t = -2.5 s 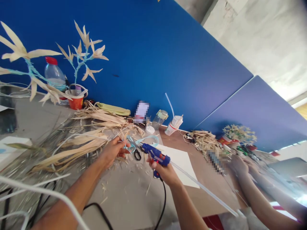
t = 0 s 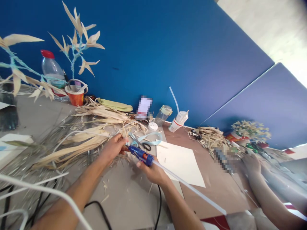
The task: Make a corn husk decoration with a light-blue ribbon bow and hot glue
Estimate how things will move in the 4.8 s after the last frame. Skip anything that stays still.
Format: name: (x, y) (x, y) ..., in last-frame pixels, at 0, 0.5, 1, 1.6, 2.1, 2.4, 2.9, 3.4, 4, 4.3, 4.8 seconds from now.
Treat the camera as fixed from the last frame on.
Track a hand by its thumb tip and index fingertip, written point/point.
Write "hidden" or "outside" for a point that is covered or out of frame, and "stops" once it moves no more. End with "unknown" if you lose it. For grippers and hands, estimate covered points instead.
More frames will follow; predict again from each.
blue hot glue gun: (142, 156) (153, 150) (152, 150) (163, 153) (170, 159) (168, 163) stops
right hand: (137, 162)/(138, 163) (156, 151)/(148, 160) (156, 150)/(147, 162) (159, 157)/(162, 157) (169, 166)/(172, 159) (170, 161)/(169, 155) (129, 152)/(132, 150) (130, 151)/(132, 152) (132, 149)/(135, 153) stops

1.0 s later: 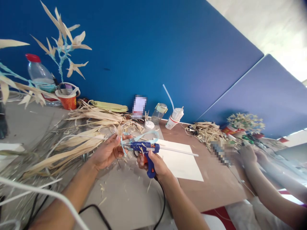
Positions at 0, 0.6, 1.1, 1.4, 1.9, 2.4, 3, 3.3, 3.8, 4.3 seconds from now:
blue hot glue gun: (146, 149) (159, 151) (167, 157) (165, 160) stops
corn husk flower with blue-wrapped stem: (120, 138) (120, 136) (119, 136) (120, 136) (122, 139) (122, 140) (125, 140) (124, 141) (125, 142) (126, 144)
right hand: (151, 149)/(143, 161) (155, 156)/(159, 155) (166, 163)/(170, 156) (167, 158)/(166, 152) (126, 153)/(128, 150) (126, 151)/(128, 153) (128, 150)/(131, 153) (127, 151)/(131, 154) (128, 151)/(130, 152) (142, 137)/(128, 146)

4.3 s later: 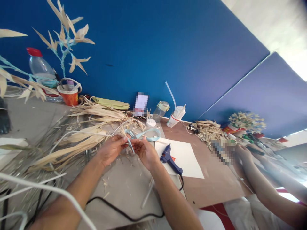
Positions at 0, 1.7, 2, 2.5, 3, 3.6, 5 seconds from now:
corn husk flower with blue-wrapped stem: (129, 141) (128, 142) (128, 139) (127, 140) (129, 141) (129, 138) (155, 111)
left hand: (129, 138)/(127, 139) (133, 139)/(128, 142) (135, 140)/(132, 144) (132, 138)/(131, 143) (135, 143)/(135, 147) (135, 141)/(132, 141) (135, 140)/(135, 140)
right hand: (145, 134)/(130, 142) (128, 148)/(129, 146) (131, 143)/(132, 150) (139, 139)/(132, 144) (132, 149)/(132, 151) (133, 145)/(133, 141) (155, 116)/(153, 119)

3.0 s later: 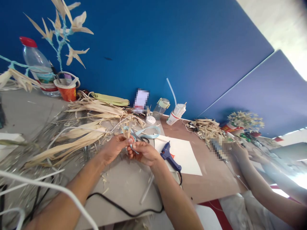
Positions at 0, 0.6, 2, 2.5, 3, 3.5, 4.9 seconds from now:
corn husk flower with blue-wrapped stem: (129, 138) (128, 135) (155, 109) (149, 113) (154, 111) (152, 108) (158, 115)
left hand: (135, 140)/(135, 144) (135, 138)/(132, 138) (134, 137)/(135, 137) stops
right hand: (132, 146)/(131, 148) (133, 142)/(132, 138) (155, 114)/(153, 116) (151, 115)/(149, 118) (151, 115)/(151, 115) (152, 114)/(152, 115) (157, 129)/(153, 126)

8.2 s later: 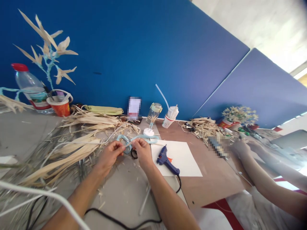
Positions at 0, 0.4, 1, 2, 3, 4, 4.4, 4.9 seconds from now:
black-handled scissors: (133, 150) (133, 150) (134, 149) (134, 148) (130, 143) (123, 149) (131, 147) (145, 134)
small pale corn husk strip: (128, 144) (127, 145) (113, 135) (112, 135) (119, 137) (117, 137) (98, 134) (114, 143)
left hand: (127, 146)/(123, 147) (128, 147)/(126, 148) (115, 138)/(112, 140) (115, 138)/(113, 142) (121, 141)/(121, 143) (119, 139)/(119, 138) (104, 134)/(101, 136) (121, 143)/(116, 143)
right hand: (133, 141)/(134, 145) (142, 136)/(141, 143) (136, 152)/(139, 147) (141, 148)/(141, 147) (143, 138)/(142, 136) (122, 157)/(126, 141) (131, 150)/(130, 148) (146, 135)/(140, 132)

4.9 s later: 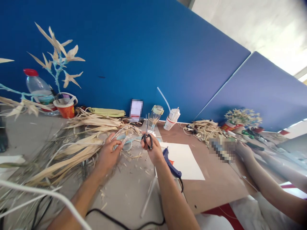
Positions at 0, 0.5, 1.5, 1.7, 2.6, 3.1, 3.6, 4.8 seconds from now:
black-handled scissors: (147, 135) (145, 137) (140, 140) (139, 140) (132, 151) (131, 153) (130, 152) (135, 149)
small pale corn husk strip: (117, 144) (127, 144) (124, 146) (123, 147) (112, 142) (112, 142) (112, 142) (109, 142)
left hand: (123, 144)/(119, 144) (125, 146)/(125, 147) (127, 146)/(125, 145) (126, 144)/(124, 146) (120, 140)/(118, 141) (121, 141)/(119, 142) (121, 141)/(119, 142) (118, 140)/(117, 140)
right hand: (148, 137)/(142, 133) (138, 142)/(141, 133) (133, 144)/(137, 137) (132, 147)/(137, 136) (130, 159)/(126, 152) (129, 159)/(127, 157) (130, 159)/(128, 160) (135, 153)/(132, 152)

